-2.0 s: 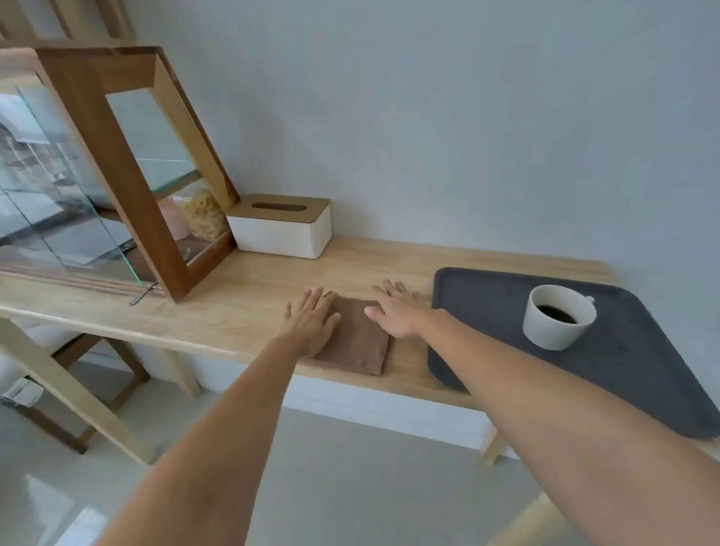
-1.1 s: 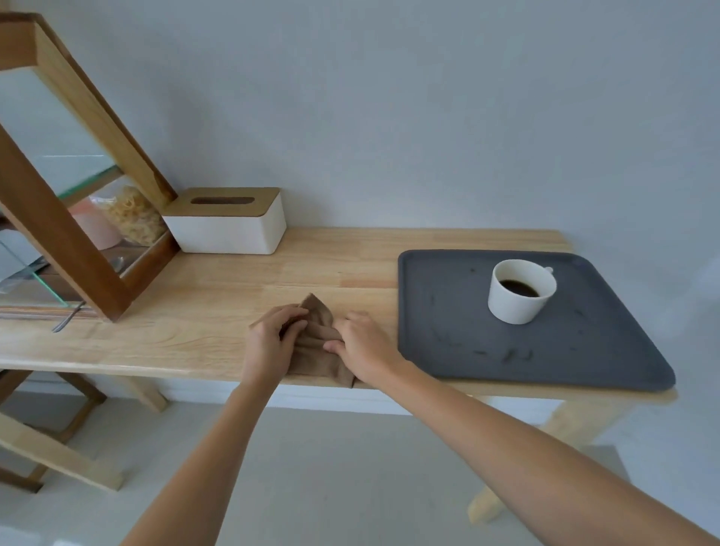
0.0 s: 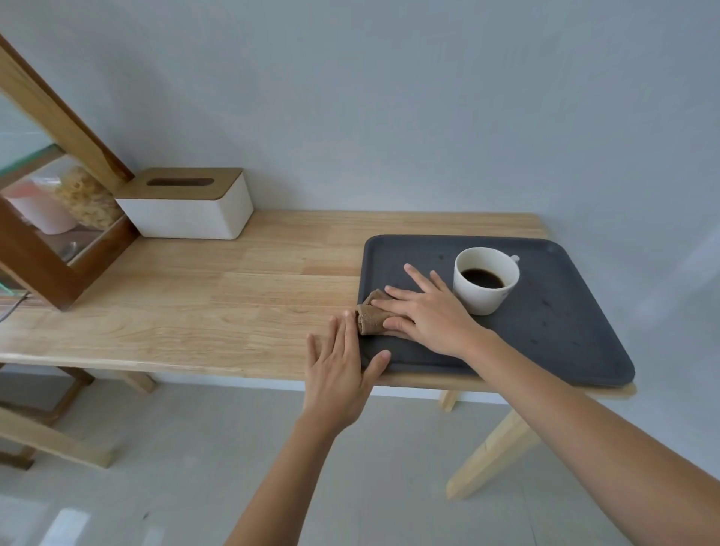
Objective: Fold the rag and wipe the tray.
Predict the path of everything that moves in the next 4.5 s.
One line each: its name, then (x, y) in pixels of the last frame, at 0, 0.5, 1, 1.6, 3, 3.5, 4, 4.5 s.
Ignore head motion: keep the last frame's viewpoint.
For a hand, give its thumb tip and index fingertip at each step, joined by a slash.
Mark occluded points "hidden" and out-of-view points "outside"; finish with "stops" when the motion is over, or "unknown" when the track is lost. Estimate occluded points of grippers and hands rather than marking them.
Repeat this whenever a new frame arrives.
brown rag: (377, 315) (373, 250) (370, 276) (394, 249) (410, 342) (470, 345) (489, 347) (489, 347)
white coffee cup: (485, 280) (485, 280) (485, 280) (485, 280) (485, 280) (485, 280) (485, 280) (455, 264)
left hand: (384, 350)/(347, 309) (379, 347)/(351, 308) (396, 359)/(351, 307) (394, 358)/(351, 307) (395, 359)/(352, 309) (397, 360)/(353, 308) (491, 292)/(446, 254) (459, 274)/(438, 240)
right hand: (384, 321)/(374, 297) (384, 254)/(381, 238) (382, 277)/(368, 259) (409, 257)/(411, 247) (437, 335)/(403, 333) (501, 346)/(471, 332) (525, 268)/(519, 252) (485, 252)/(486, 235)

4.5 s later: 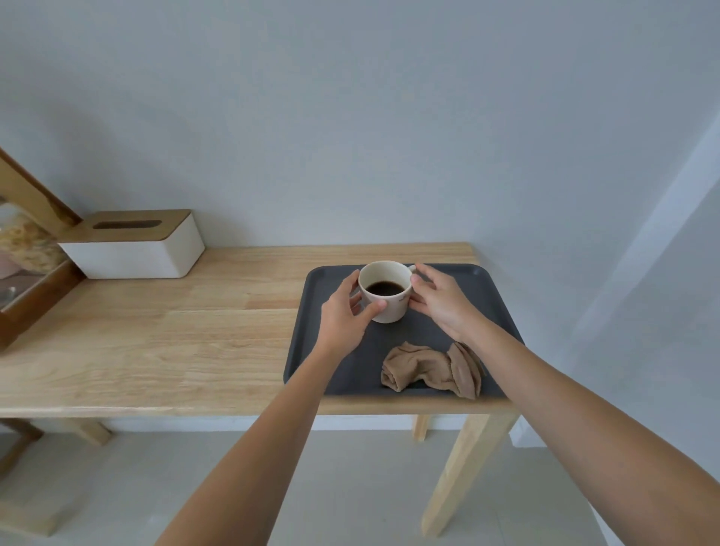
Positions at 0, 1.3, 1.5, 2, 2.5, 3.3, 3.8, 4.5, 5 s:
brown rag: (432, 369) (432, 369) (401, 370) (375, 283) (391, 361) (400, 342) (425, 287) (430, 322) (422, 318)
white coffee cup: (385, 292) (333, 275) stops
left hand: (384, 301)/(366, 270) (349, 352)/(325, 327) (343, 360)/(329, 333) (342, 363)/(330, 332) (342, 362)/(331, 332) (341, 361)/(330, 332) (345, 370)/(329, 342) stops
right hand: (411, 279)/(414, 263) (410, 362)/(392, 348) (411, 368)/(390, 356) (383, 280)/(373, 273) (407, 358)/(386, 343) (421, 339)/(400, 326) (440, 286)/(427, 275) (451, 323)/(435, 309) (440, 322)/(425, 307)

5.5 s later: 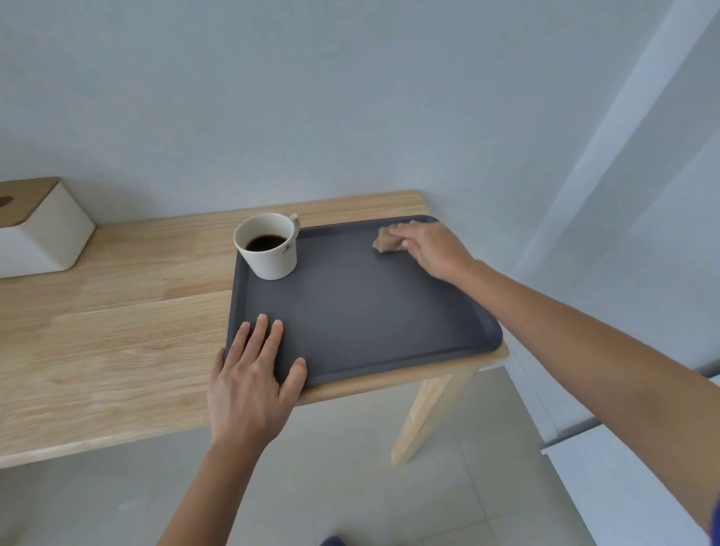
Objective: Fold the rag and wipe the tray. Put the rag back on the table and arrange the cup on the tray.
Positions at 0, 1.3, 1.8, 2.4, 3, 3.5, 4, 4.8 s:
brown rag: (388, 240) (344, 235) (397, 226) (388, 299) (427, 312) (349, 295) (114, 340) (150, 363)
left hand: (297, 359)/(274, 325) (294, 360)/(276, 324) (292, 359)/(275, 326) (292, 358)/(276, 323) (401, 324)/(371, 290) (312, 268)/(302, 273) (44, 268)/(39, 254) (199, 268)/(187, 239)
right hand: (411, 245)/(393, 233) (369, 242)/(342, 234) (421, 229)/(395, 224) (417, 306)/(390, 290) (396, 297)/(394, 291) (368, 253)/(368, 243) (152, 269)/(159, 258) (313, 219)/(301, 218)

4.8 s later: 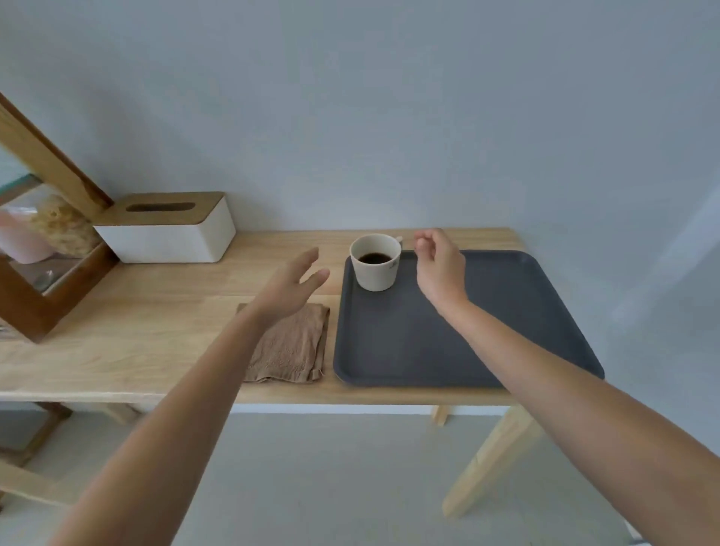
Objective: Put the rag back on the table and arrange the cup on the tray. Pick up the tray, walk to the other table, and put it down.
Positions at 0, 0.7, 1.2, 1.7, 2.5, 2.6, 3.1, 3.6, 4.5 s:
dark gray tray: (461, 319) (461, 319) (461, 319) (461, 319) (509, 328) (533, 329) outside outside outside
white coffee cup: (376, 262) (408, 272) (463, 289) (461, 291) (519, 296) (547, 296) outside outside outside
left hand: (327, 271)/(317, 248) (394, 285)/(388, 264) (450, 301)/(439, 281) (391, 298)/(374, 275) (396, 291)/(402, 292) (419, 283)/(425, 287) (626, 306)/(631, 311) outside outside
right hand: (424, 242)/(412, 240) (442, 281)/(428, 268) (493, 298)/(484, 284) (540, 297)/(537, 278) (630, 335)/(620, 312) (666, 346)/(657, 320) outside unknown

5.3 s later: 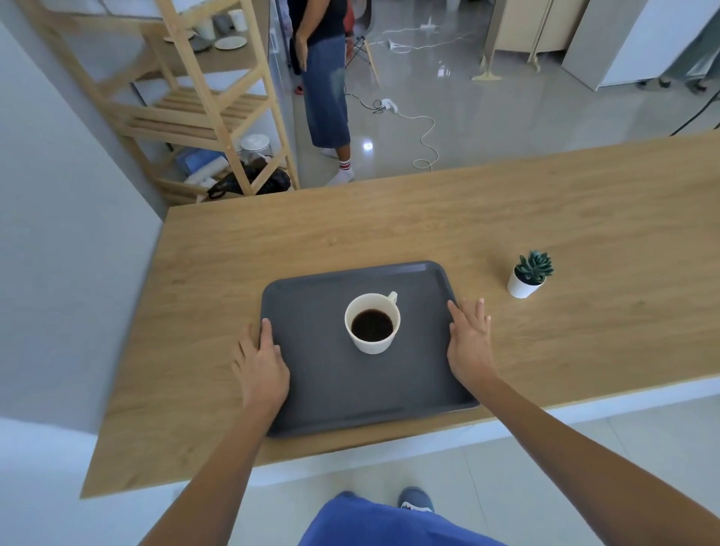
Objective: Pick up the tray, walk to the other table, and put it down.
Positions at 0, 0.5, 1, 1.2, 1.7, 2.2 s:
left hand: (270, 351)/(262, 325) (346, 346)/(351, 325) (333, 348)/(342, 318) (330, 347)/(341, 316) (299, 339)/(303, 311) (287, 358)/(267, 338)
right hand: (461, 326)/(453, 304) (413, 307)/(392, 295) (405, 330)/(396, 316) (403, 333)/(395, 317) (429, 325)/(423, 308) (472, 344)/(459, 306)

